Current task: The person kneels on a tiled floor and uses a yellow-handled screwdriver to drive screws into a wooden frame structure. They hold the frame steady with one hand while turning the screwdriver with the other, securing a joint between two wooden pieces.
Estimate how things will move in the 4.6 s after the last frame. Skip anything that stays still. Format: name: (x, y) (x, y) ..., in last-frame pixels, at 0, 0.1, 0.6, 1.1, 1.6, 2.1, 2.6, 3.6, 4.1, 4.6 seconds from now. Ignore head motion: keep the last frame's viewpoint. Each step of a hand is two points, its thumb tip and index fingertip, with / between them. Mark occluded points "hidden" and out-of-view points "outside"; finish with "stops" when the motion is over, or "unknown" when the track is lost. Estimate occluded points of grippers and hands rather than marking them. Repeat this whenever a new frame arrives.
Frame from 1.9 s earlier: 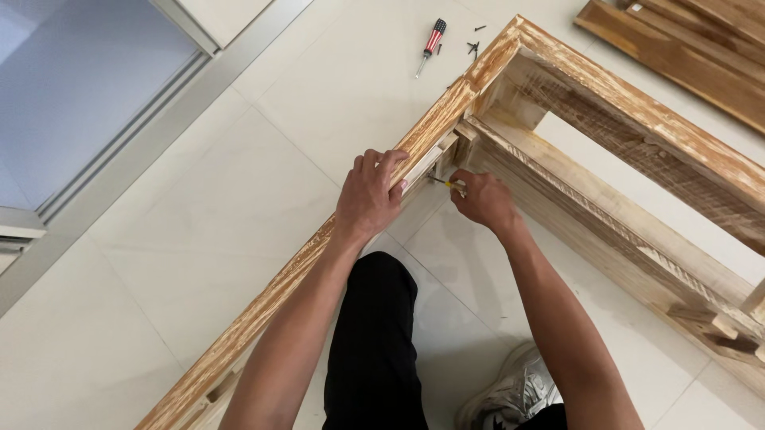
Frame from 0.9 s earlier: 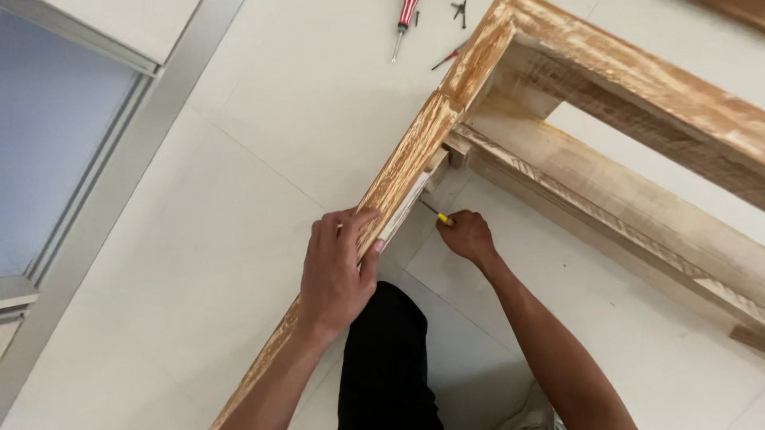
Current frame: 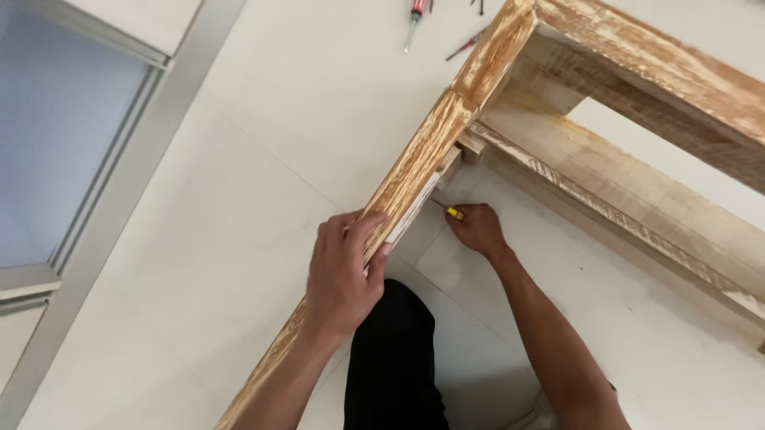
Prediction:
yellow-handled screwdriver: (453, 211) (458, 207) (480, 244) (462, 195) (457, 195) (454, 204) (450, 199) (455, 194) (454, 200) (451, 203)
right hand: (456, 210)/(461, 227) (453, 227)/(461, 225) (478, 245)/(492, 241) (462, 208)/(474, 196) (461, 210)/(474, 204) (462, 214)/(467, 210) (467, 205)/(465, 213) (458, 214)/(473, 207) (447, 212)/(466, 212) (450, 206)/(462, 208)

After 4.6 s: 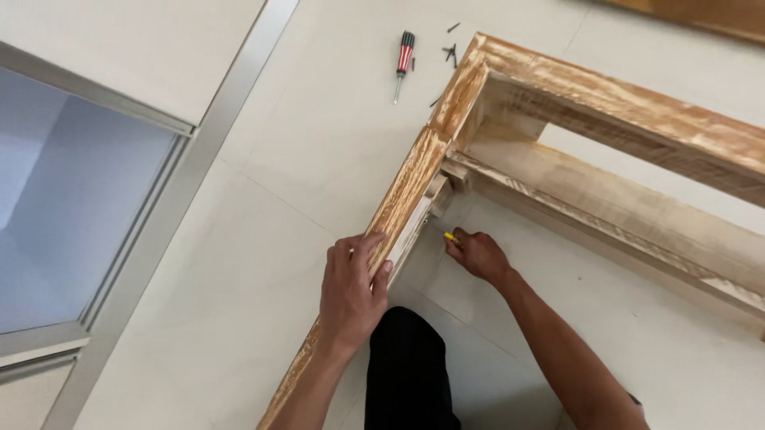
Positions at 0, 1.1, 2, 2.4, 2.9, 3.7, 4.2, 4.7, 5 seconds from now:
right hand: (448, 239)/(460, 241) (462, 243)/(471, 237) (461, 256)/(455, 242) (460, 235)/(453, 225) (453, 226)/(466, 231) (453, 240)/(472, 240) (454, 244)/(470, 246) (454, 245)/(466, 247) (448, 246)/(459, 246)

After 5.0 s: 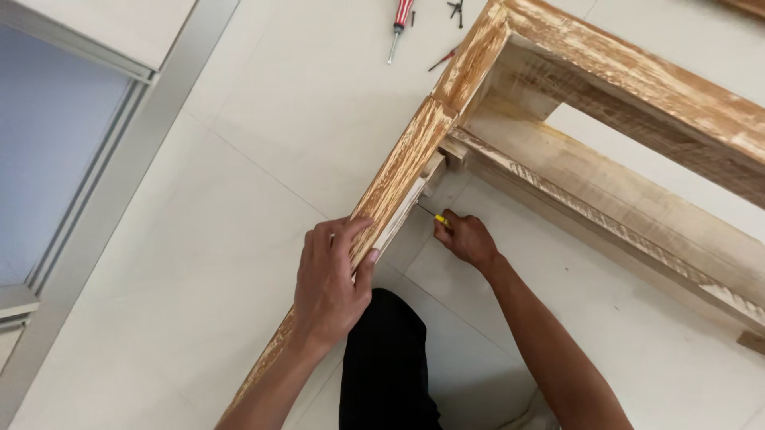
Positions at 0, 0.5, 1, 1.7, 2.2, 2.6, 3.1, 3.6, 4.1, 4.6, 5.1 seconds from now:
yellow-handled screwdriver: (440, 219) (435, 219) (470, 223) (457, 281) (456, 256) (456, 241) (439, 229) (421, 211) (441, 226) (441, 218) (435, 211)
left hand: (370, 258)/(366, 224) (377, 249)/(372, 219) (364, 244)/(364, 209) (455, 285)/(468, 251) (508, 310)/(494, 312) (518, 258)/(495, 269) (498, 238)/(481, 253) (468, 211)/(468, 222) (488, 239)/(479, 252) (487, 232)/(476, 245) (460, 229)/(455, 236)
right hand: (434, 226)/(444, 226) (433, 227)/(443, 225) (465, 242)/(472, 231) (450, 288)/(479, 254) (631, 248)/(673, 252) (644, 245)/(659, 260) (645, 237)/(658, 259) (645, 231)/(660, 249) (638, 229)/(657, 253) (639, 232)/(657, 253) (632, 234)/(649, 257)

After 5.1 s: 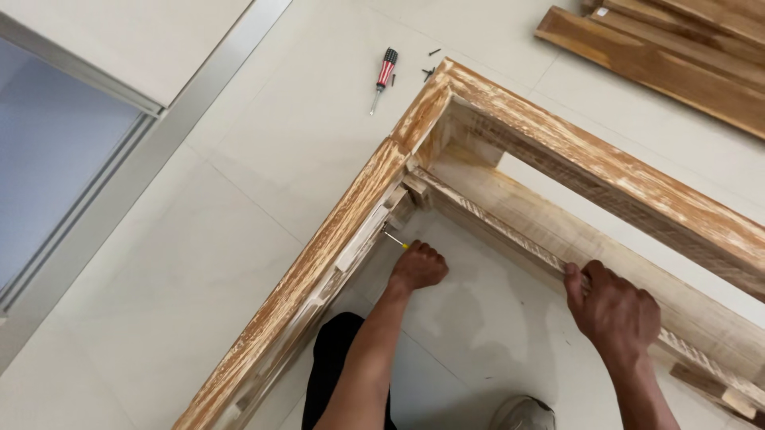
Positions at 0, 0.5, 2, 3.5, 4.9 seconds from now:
yellow-handled screwdriver: (405, 246) (404, 250) (392, 242) (406, 248) (427, 269)
left hand: (427, 264)/(423, 270) (464, 284)/(460, 292) (410, 230)/(419, 243) (447, 266)/(435, 279) (486, 285)/(473, 299)

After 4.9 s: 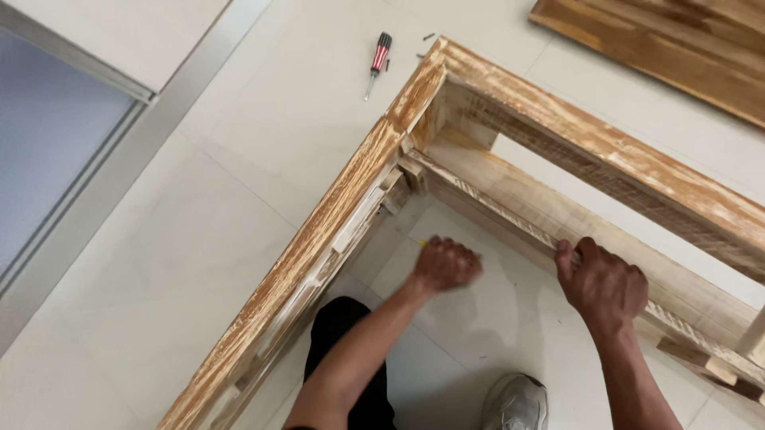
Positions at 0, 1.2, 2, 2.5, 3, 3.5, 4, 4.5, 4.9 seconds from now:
yellow-handled screwdriver: (423, 244) (393, 224) (395, 222) (403, 228) (401, 227) (395, 226) (412, 240) (396, 231) (397, 227)
left hand: (481, 257)/(468, 273) (425, 226)/(426, 242) (443, 240)/(433, 251) (443, 247)/(432, 260) (433, 246)/(422, 258) (422, 239)/(419, 249) (452, 254)/(444, 268) (431, 241)/(427, 255) (430, 236)/(428, 250)

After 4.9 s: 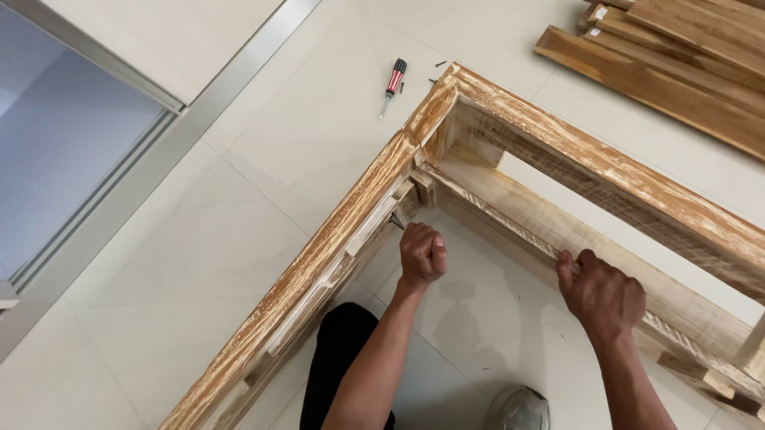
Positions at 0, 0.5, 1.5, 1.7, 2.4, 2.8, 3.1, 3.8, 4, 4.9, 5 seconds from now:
left hand: (436, 239)/(434, 254) (428, 229)/(432, 244) (443, 240)/(439, 254) (447, 244)/(442, 254) (451, 252)/(446, 261) (454, 254)/(449, 261) (455, 252)/(448, 263) (456, 257)/(450, 245) (455, 260)/(450, 241) (456, 265)/(450, 234) (454, 265)/(449, 232)

